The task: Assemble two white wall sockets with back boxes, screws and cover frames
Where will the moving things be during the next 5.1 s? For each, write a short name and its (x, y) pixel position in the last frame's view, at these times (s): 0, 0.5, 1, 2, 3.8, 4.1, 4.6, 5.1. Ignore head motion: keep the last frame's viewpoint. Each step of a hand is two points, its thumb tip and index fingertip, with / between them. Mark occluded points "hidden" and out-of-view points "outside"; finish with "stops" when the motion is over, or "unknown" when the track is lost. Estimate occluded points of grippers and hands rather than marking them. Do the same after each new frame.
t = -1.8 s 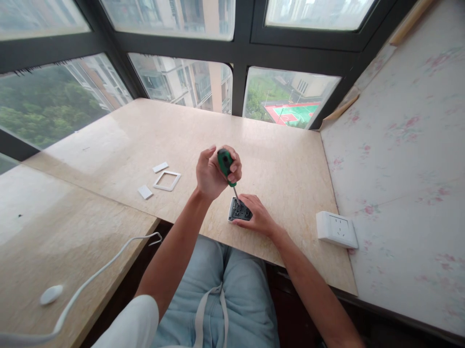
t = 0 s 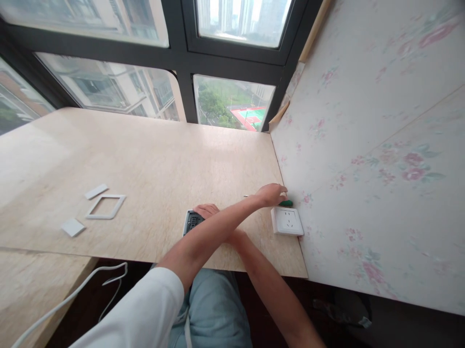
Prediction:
green-handled screwdriver: (282, 203) (272, 201) stops
white rocker plate: (97, 191) (97, 191) (97, 191) (97, 191) hidden (90, 194) (93, 191) (181, 189)
left hand: (286, 199)/(286, 194) (200, 194)/(203, 189) (198, 241)/(196, 209) (196, 243)/(196, 211) unknown
right hand: (196, 227)/(191, 211) (202, 213)/(199, 205) (208, 208)/(205, 208) (205, 210)/(204, 210) (75, 203)/(95, 193) (90, 196)/(87, 194) (101, 192)/(99, 184) (173, 191)/(180, 181)

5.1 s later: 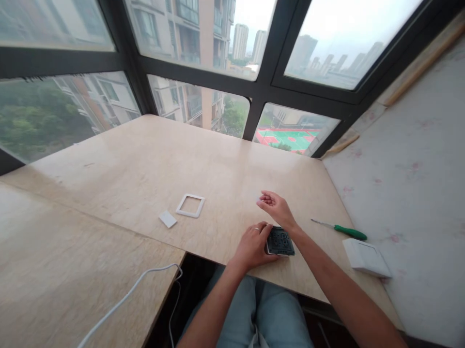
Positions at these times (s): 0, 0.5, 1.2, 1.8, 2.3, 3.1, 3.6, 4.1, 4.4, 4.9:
white back box with dark switch mechanism: (280, 242) (277, 239) (280, 239) (277, 238) (275, 238) (273, 239) (270, 240) stops
white rocker plate: (262, 200) (296, 236) (295, 237) (292, 235) (287, 235) (283, 235) (279, 236) (281, 239) stops
left hand: (280, 260)/(275, 226) (279, 255)/(275, 224) (280, 258)/(273, 222) (282, 256)/(269, 215) (285, 257)/(271, 215) (285, 259)/(275, 220) (278, 258)/(268, 222) (274, 260)/(264, 224) (273, 260)/(266, 226) (270, 258)/(266, 226)
right hand: (257, 201)/(259, 193) (295, 243)/(295, 232) (284, 247)/(286, 223) (291, 248)/(286, 225) (289, 248)/(281, 226) (283, 249)/(280, 229) (276, 249)/(274, 231) (281, 245)/(273, 233) (277, 246)/(271, 233) (275, 243)/(269, 233)

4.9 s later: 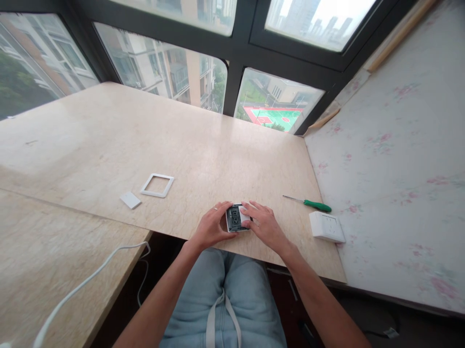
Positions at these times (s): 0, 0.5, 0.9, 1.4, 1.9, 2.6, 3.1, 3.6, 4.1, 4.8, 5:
white back box with dark switch mechanism: (237, 218) (246, 217) (251, 215) (251, 215) (251, 215) (252, 215) (257, 215) (263, 217) stops
white rocker plate: (244, 217) (252, 215) (257, 213) (256, 213) (257, 213) (257, 213) (261, 213) (260, 215) (262, 213) (265, 215) (265, 215)
white rocker plate: (131, 200) (131, 200) (131, 200) (131, 200) (129, 201) (159, 195) (239, 212) (255, 215) (256, 214) hidden hidden
left hand: (236, 233)/(234, 204) (242, 233)/(242, 203) (248, 231)/(247, 201) (195, 196)/(190, 187) (137, 209)/(122, 188) (165, 208)/(156, 180) (236, 223)/(241, 201) (251, 226)/(259, 206) (253, 225)/(259, 206) unknown
right hand: (242, 220)/(237, 211) (249, 224)/(251, 204) (257, 221)/(261, 201) (258, 226)/(264, 203) (257, 226)/(264, 203) (254, 228)/(265, 200) (260, 229)/(274, 200) (260, 232)/(277, 201) (260, 231)/(276, 200) (266, 233)/(278, 203) (266, 232)/(278, 202)

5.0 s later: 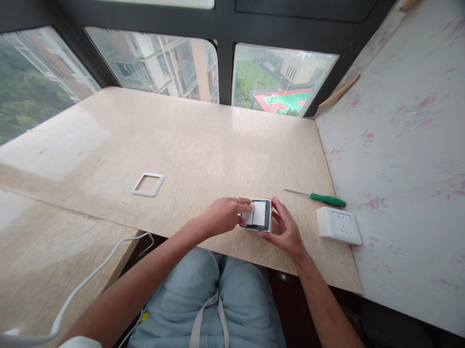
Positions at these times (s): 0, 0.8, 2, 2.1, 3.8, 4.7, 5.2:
right hand: (259, 233)/(274, 198) (260, 231)/(273, 198) (255, 230)/(263, 200) (255, 230)/(262, 201) (255, 221)/(257, 203) (180, 199)/(184, 179) (152, 198)/(153, 172)

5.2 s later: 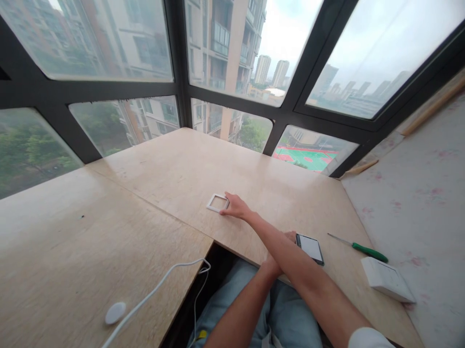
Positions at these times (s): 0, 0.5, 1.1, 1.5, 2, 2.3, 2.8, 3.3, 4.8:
white rocker plate: hidden hidden (324, 247) (323, 246) (317, 248) stops
white square cover frame: (218, 204) (242, 200) (320, 238) (323, 243) (314, 245) (313, 246) stops
right hand: (221, 214)/(223, 193) (243, 213)/(253, 187) (314, 251)/(348, 232) (315, 255)/(349, 238) (317, 265)/(330, 236) (320, 263)/(320, 233) (320, 263)/(319, 235) (320, 265)/(318, 235) (319, 263)/(316, 240)

